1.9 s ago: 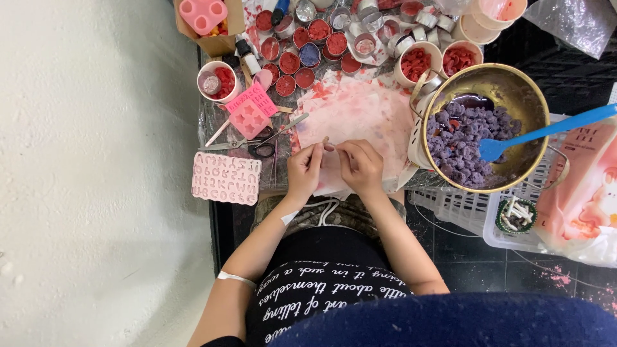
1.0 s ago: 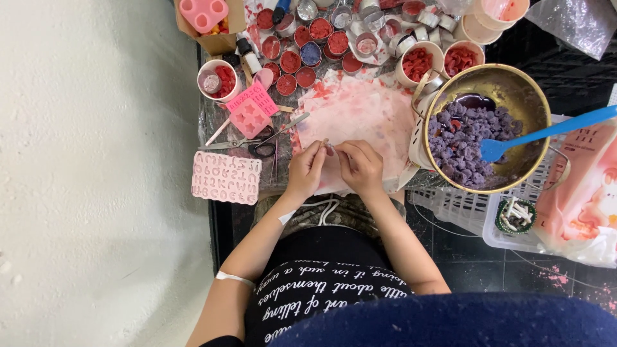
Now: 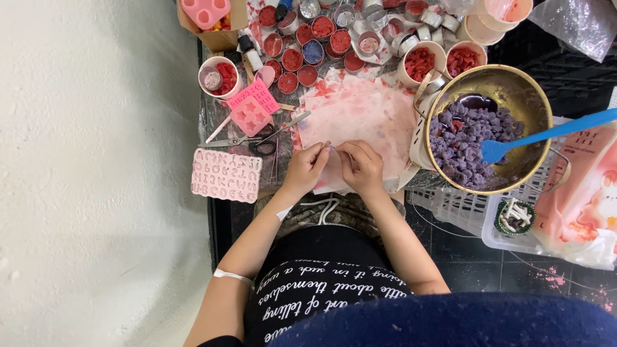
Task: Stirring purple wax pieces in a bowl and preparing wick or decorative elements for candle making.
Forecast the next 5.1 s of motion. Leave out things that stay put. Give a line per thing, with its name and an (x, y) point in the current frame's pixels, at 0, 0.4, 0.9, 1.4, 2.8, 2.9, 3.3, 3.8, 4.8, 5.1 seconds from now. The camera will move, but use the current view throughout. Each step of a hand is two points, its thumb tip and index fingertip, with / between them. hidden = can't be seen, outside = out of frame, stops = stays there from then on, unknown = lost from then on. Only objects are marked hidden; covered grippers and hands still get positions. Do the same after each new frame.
wooden craft stick: hidden hidden hidden hidden (278, 153) (278, 153) (278, 153) (282, 146) (219, 111) (218, 112)
left hand: (328, 149)/(328, 154) (329, 148)/(330, 152) (329, 148)/(326, 155) (329, 147)/(330, 149) (228, 125)/(222, 123) (213, 117)/(207, 122) (222, 124)/(220, 122) (281, 153)/(276, 149) (241, 123)/(238, 120) (249, 121)/(244, 117)

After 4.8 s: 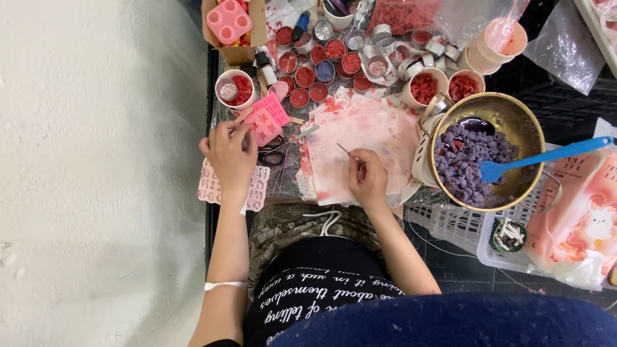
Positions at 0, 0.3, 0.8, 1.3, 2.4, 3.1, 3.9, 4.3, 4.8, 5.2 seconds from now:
pink star silicone mold: (264, 127) (264, 127) (264, 127) (270, 130) (248, 150) (202, 156) (275, 126) (280, 124) stops
hot pink alphabet mold: (270, 107) (270, 107) (270, 107) (270, 107) (270, 107) (274, 108) (265, 126) (261, 134) stops
thin metal pick tool: (345, 150) (344, 150) (343, 150) (337, 154) (264, 142) (233, 123) (311, 134) (303, 158) hidden hidden
wooden craft stick: (242, 118) (242, 118) (233, 138) stops
left hand: (252, 131)/(249, 128) (259, 130)/(255, 126) (260, 133)/(253, 131) (270, 137)/(251, 119) (262, 162)/(245, 148) (201, 162)/(188, 154) (265, 123)/(261, 111) (292, 167)/(280, 161) (286, 168)/(288, 163) (387, 158)/(397, 136)
right hand: (351, 158)/(355, 154) (351, 158)/(354, 154) (351, 158)/(353, 155) (345, 159)/(348, 156) (256, 148)/(255, 145) (231, 124)/(230, 116) (325, 139)/(321, 127) (309, 162)/(316, 157) (325, 172)/(321, 168) (537, 195)/(562, 188)

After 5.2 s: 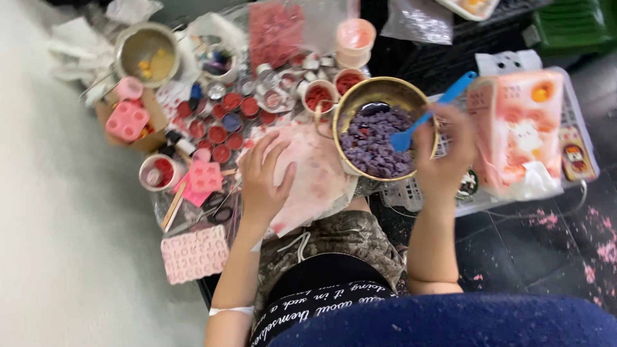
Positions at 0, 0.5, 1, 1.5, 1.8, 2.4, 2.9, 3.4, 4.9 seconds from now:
blue silicone spatula: (432, 112) (430, 100) (451, 142) (457, 139) (444, 139) (448, 116) (444, 113) (440, 137) (445, 115)
gold metal bowl of purple wax: (385, 128) (385, 128) (375, 123) (373, 122) (372, 122) (372, 120) (380, 121) stops
left hand: (292, 164)/(286, 142) (327, 128)/(324, 113) (333, 163)/(308, 138) (336, 164)/(310, 137) (339, 167)/(310, 141) (340, 167)/(311, 136) (346, 166)/(313, 141) (348, 166)/(313, 142) (346, 166)/(317, 147)
right hand: (421, 127)/(432, 111) (450, 73)/(453, 73) (477, 127)/(480, 127) (481, 139)/(483, 135) (471, 133)/(465, 135) (462, 117)/(465, 107) (444, 114)/(447, 112) (455, 123)/(447, 131) (459, 104)/(460, 103)

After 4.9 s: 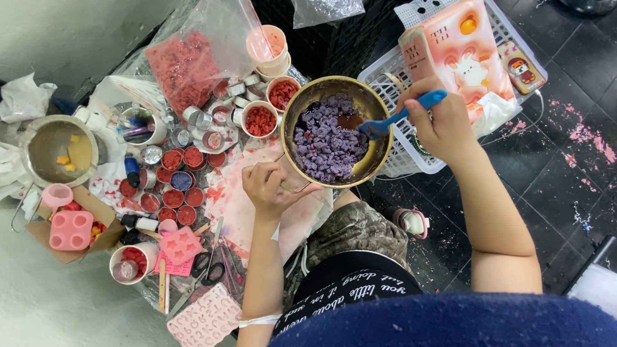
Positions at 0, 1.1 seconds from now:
left hand: (320, 186)/(285, 178) (310, 178)/(283, 178)

